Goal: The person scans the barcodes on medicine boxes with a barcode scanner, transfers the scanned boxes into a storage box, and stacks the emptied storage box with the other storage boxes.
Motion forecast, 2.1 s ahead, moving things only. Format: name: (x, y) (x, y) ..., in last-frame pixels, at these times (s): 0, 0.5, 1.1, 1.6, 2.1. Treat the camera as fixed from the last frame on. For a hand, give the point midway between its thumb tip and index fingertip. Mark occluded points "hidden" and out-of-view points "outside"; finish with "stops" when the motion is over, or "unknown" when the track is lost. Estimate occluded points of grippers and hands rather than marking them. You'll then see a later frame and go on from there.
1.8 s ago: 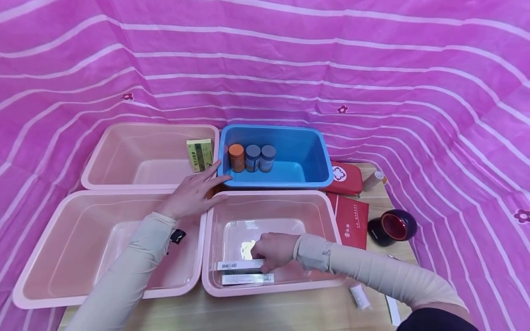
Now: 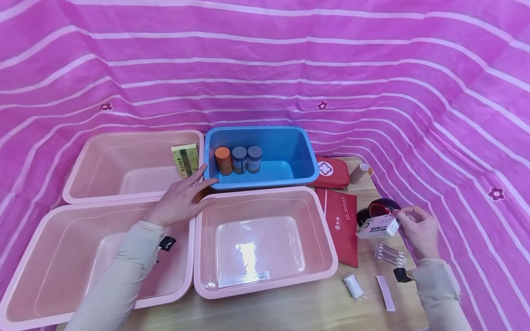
white and green medicine box: (378, 227) (377, 230) (370, 206) (295, 169) (203, 152)
right hand: (395, 215) (394, 216) (389, 193) (307, 153) (197, 134)

